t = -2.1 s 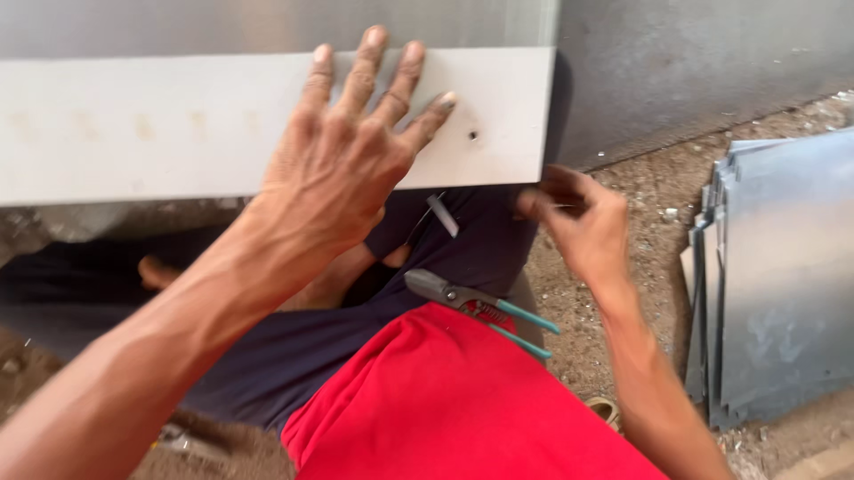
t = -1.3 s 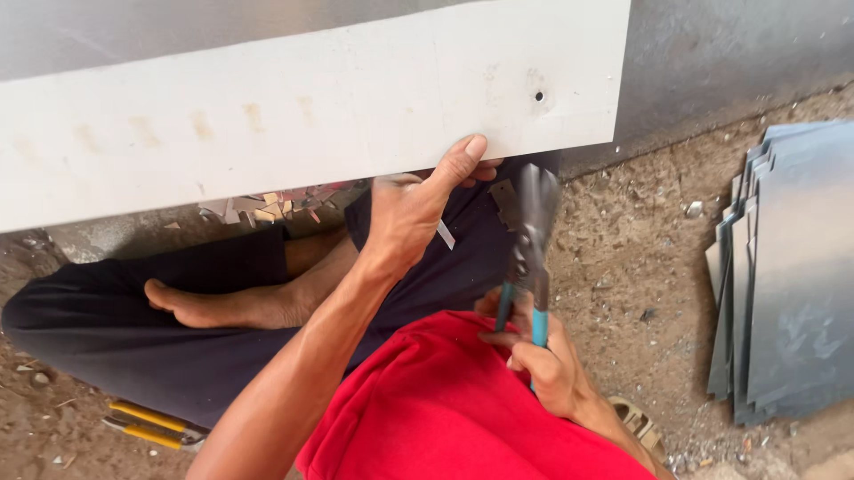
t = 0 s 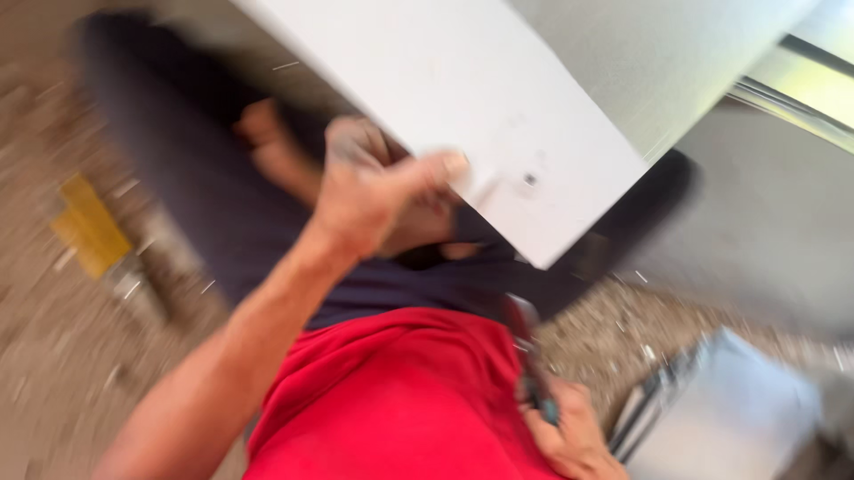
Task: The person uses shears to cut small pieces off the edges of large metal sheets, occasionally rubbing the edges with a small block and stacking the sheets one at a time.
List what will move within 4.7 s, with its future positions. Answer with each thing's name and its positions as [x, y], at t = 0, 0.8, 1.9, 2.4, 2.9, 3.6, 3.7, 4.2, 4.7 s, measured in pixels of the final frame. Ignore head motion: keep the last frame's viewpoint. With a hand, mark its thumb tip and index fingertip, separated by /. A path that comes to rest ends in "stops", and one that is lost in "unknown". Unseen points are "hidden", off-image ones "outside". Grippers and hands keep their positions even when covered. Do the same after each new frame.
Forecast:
large metal sheet with white border: [534, 87] [347, 55] outside outside outside outside outside outside outside
teal-handled shears: [531, 360] [411, 242] [336, 199] [412, 255] [510, 233] [270, 148] [256, 147] [300, 132] [553, 256]
rectangular white metal offcut: hidden hidden [313, 176] [232, 142] hidden hidden hidden hidden hidden
left hand: [457, 157]/[454, 158] [331, 187]/[344, 191] [311, 197]/[329, 216] [254, 150]/[213, 121] [346, 143]/[361, 135] [89, 145]/[104, 114] [91, 147]/[106, 114] [30, 101]/[65, 91] [540, 146]/[540, 136]
right hand: [525, 406]/[520, 391] [487, 314]/[465, 272] [446, 279]/[433, 253] [486, 315]/[483, 300] [546, 288]/[534, 282] [419, 211]/[387, 175] [406, 199]/[385, 168] [436, 180]/[430, 164] [507, 334]/[489, 274]

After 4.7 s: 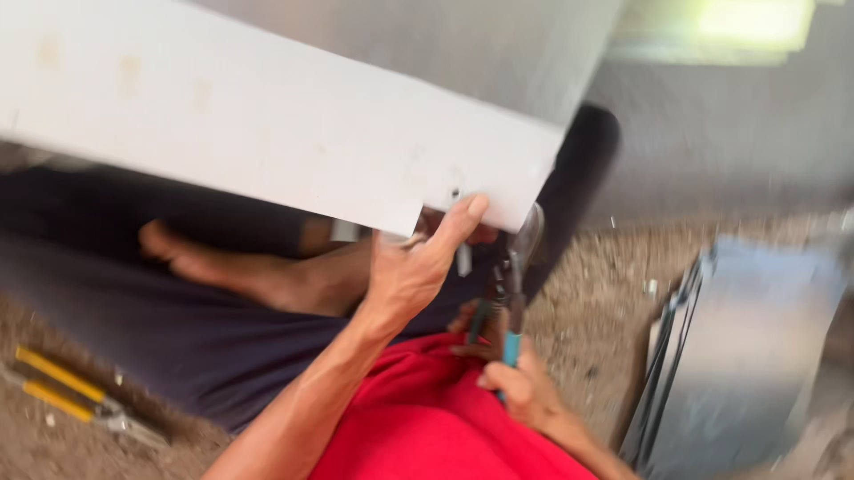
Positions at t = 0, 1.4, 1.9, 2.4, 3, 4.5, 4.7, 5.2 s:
large metal sheet with white border: [334, 87] [362, 101] [248, 114] [248, 114] [248, 114] [95, 120] [118, 111] [106, 151]
teal-handled shears: [514, 293] [536, 252] [510, 256] [534, 262] [548, 250] [406, 153] [387, 178] [337, 234]
thin pale metal strip: [463, 259] [463, 259] [463, 259] [463, 259] [498, 209] hidden hidden hidden
narrow pointed metal offcut: hidden [524, 193] [362, 197] [368, 167] [389, 174] hidden hidden hidden
left hand: [473, 206]/[473, 192] [448, 225]/[442, 214] [360, 203]/[352, 186] [384, 174]/[374, 154] [491, 222]/[499, 204] [154, 222]/[173, 199] [174, 215]/[178, 197] [187, 217]/[180, 202]
right hand: [492, 370]/[466, 311] [548, 307]/[550, 293] [518, 318]/[509, 304] [530, 322]/[521, 304] [537, 314]/[529, 295] [448, 198]/[461, 192] [424, 251]/[413, 220] [347, 310]/[344, 293]

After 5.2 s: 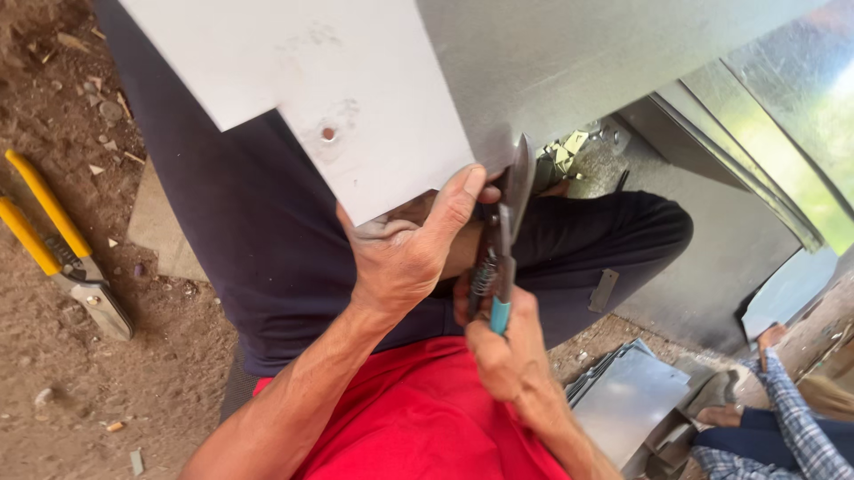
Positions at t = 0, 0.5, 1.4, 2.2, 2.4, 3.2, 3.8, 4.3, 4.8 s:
large metal sheet with white border: [460, 80] [502, 82] [468, 90] [501, 57] [521, 62] [550, 61] [766, 51] outside outside
teal-handled shears: [503, 247] [559, 238] [491, 254] [562, 291] [569, 296] [470, 264] [621, 413] [752, 459] [752, 459]
left hand: [476, 184]/[474, 165] [455, 186]/[456, 165] [474, 187]/[468, 180] [551, 148]/[537, 135] [520, 174]/[516, 153] [326, 95]/[338, 95] [670, 282]/[662, 303] outside unknown
right hand: [484, 321]/[474, 300] [590, 306]/[566, 266] [469, 333]/[460, 307] [537, 351]/[522, 315] [539, 357]/[522, 315] [482, 314]/[463, 286] [518, 357]/[559, 327] outside [669, 247]/[649, 239]

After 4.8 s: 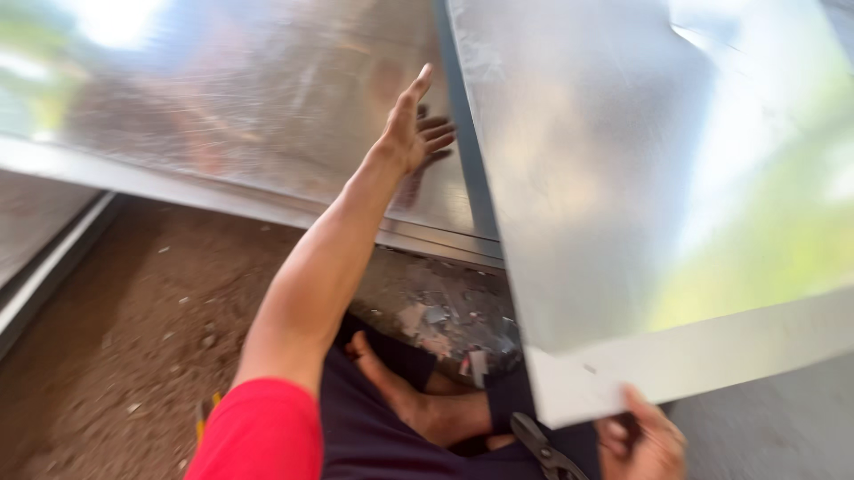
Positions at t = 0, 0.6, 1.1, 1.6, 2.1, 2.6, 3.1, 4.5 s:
large metal sheet with white border: [667, 187] [622, 274] [497, 273] [524, 316] [538, 328] [535, 320] [553, 348] [557, 343]
small dark flat block: hidden hidden hidden outside [672, 421] outside outside outside
left hand: [425, 76]/[430, 105] [534, 203]/[508, 234] [353, 314]/[352, 344] [535, 438]/[582, 401] [544, 440]/[612, 417] [554, 444]/[625, 421] [554, 440]/[634, 420] [542, 461]/[634, 420]
right hand: [622, 384]/[610, 383] outside outside outside [680, 447]/[676, 444] outside outside outside

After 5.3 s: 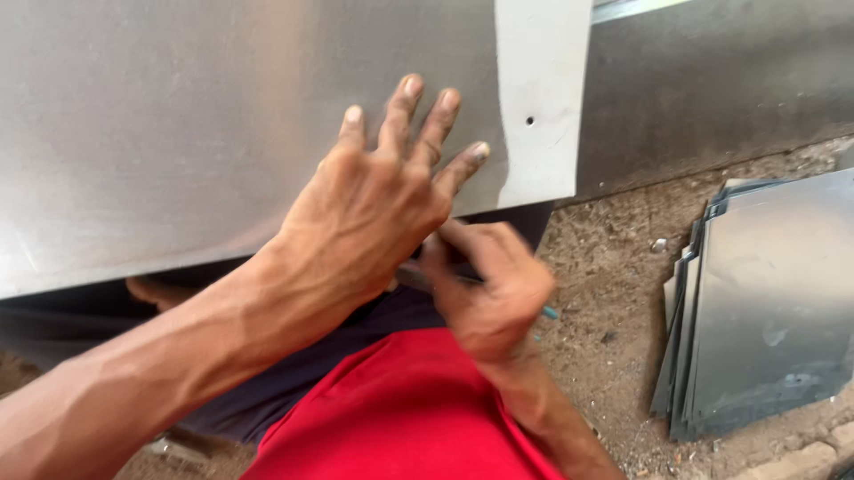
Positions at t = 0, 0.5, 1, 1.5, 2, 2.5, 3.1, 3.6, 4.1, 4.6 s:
large metal sheet with white border: [287, 120] [281, 145] [287, 170] [162, 289] [167, 302] [198, 265] [294, 197] [297, 184] [283, 165] [247, 163]
teal-handled shears: [427, 277] [427, 277] [479, 305] [393, 346] [284, 390] [413, 325] [487, 307] [491, 298] [486, 276] [486, 262]
small dark flat block: [443, 240] [579, 216] [521, 225] stops
left hand: [409, 211]/[484, 144] [408, 274]/[478, 154] [414, 210]/[410, 189] [296, 354]/[300, 330] [304, 359]/[312, 343] [295, 337]/[313, 325] [443, 248]/[450, 233] [447, 254]/[452, 244] [453, 264]/[462, 266] [452, 278]/[460, 267]
right hand: [472, 225]/[481, 219] [575, 207]/[578, 202] [528, 332]/[541, 311] [540, 354]/[508, 318] [496, 353]/[462, 314] [559, 327]/[534, 306] [468, 344]/[449, 334] [453, 359]/[454, 343] [462, 347]/[453, 320] [478, 304]/[471, 297]

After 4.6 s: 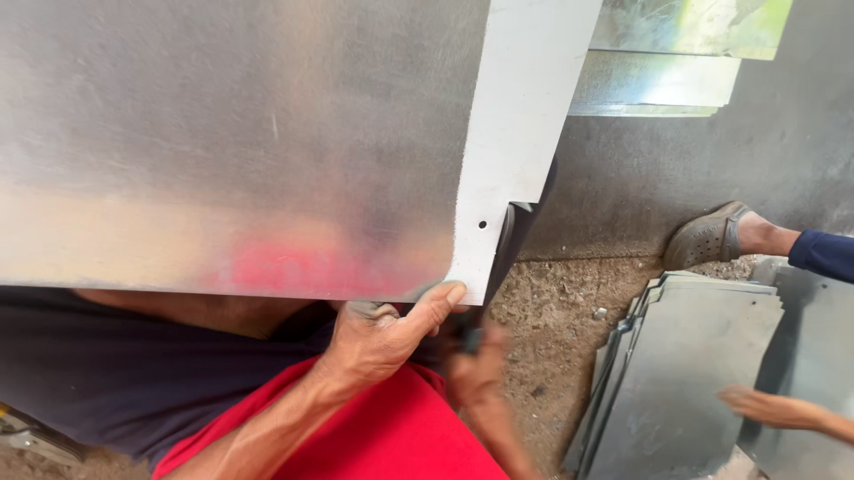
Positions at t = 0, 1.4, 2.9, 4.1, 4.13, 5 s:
large metal sheet with white border: [280, 147] [364, 125] [236, 183] [256, 156] [255, 153] [278, 150]
teal-handled shears: [486, 293] [520, 293] [460, 290] [437, 319] [437, 324] [468, 291]
left hand: [447, 304]/[453, 294] [539, 227]/[540, 220] [296, 312]/[280, 265] [275, 323]/[278, 287] [280, 321]/[278, 292] [435, 230]/[449, 221]
right hand: [455, 333]/[447, 326] [468, 364]/[451, 325] [513, 340]/[470, 294] [472, 363]/[467, 353] [470, 367]/[465, 357] [444, 370]/[433, 338]

